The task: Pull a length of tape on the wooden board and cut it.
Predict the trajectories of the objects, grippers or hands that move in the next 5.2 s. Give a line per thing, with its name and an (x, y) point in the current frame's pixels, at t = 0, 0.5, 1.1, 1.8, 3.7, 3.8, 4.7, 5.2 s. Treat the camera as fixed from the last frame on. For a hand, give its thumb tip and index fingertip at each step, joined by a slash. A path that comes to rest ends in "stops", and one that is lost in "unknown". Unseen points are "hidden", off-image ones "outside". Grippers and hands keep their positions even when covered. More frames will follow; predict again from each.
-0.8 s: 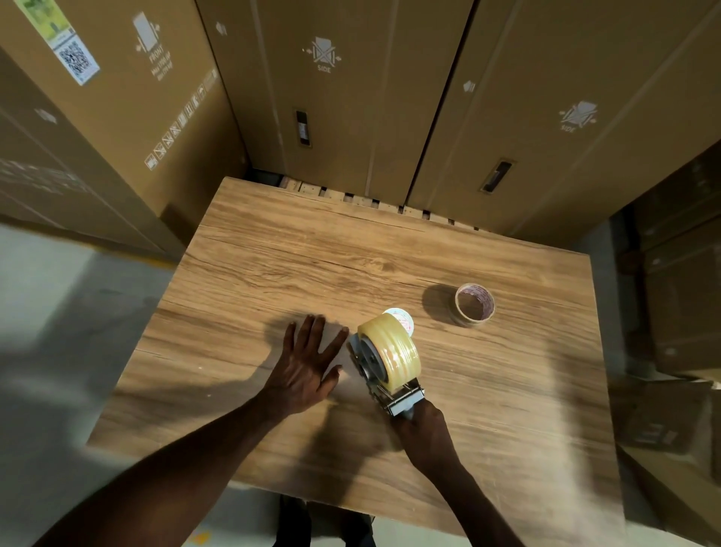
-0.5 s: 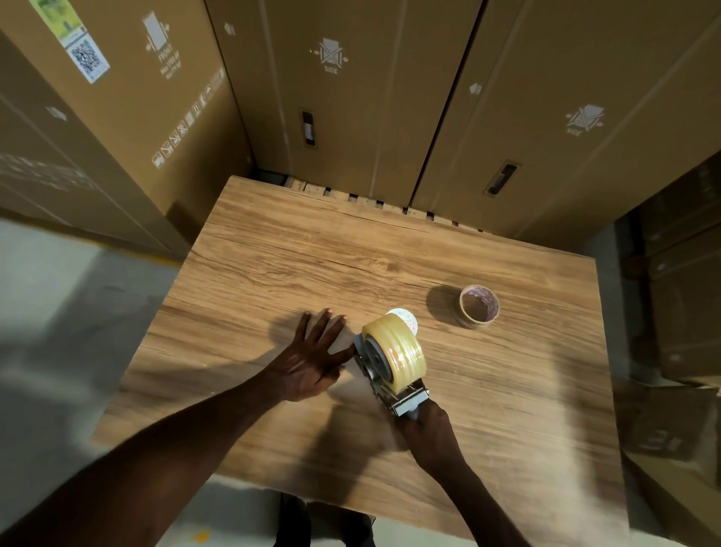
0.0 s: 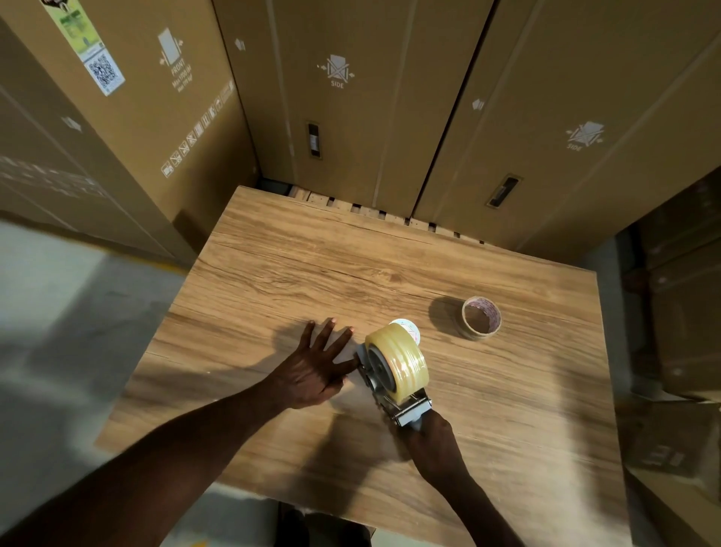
tape dispenser gun with clear tape roll: (395, 373) (402, 386) (442, 466) (484, 539) hidden outside (464, 447) (434, 400)
left hand: (344, 378)/(359, 355) (346, 376)/(363, 351) (342, 380)/(365, 351) (346, 385)/(362, 355) (378, 418)/(362, 376) (379, 430)/(362, 387) (371, 474)/(354, 434) (361, 485)/(353, 440)
right hand: (405, 424)/(402, 431) (416, 445)/(416, 446) (457, 533)/(458, 508) outside unknown

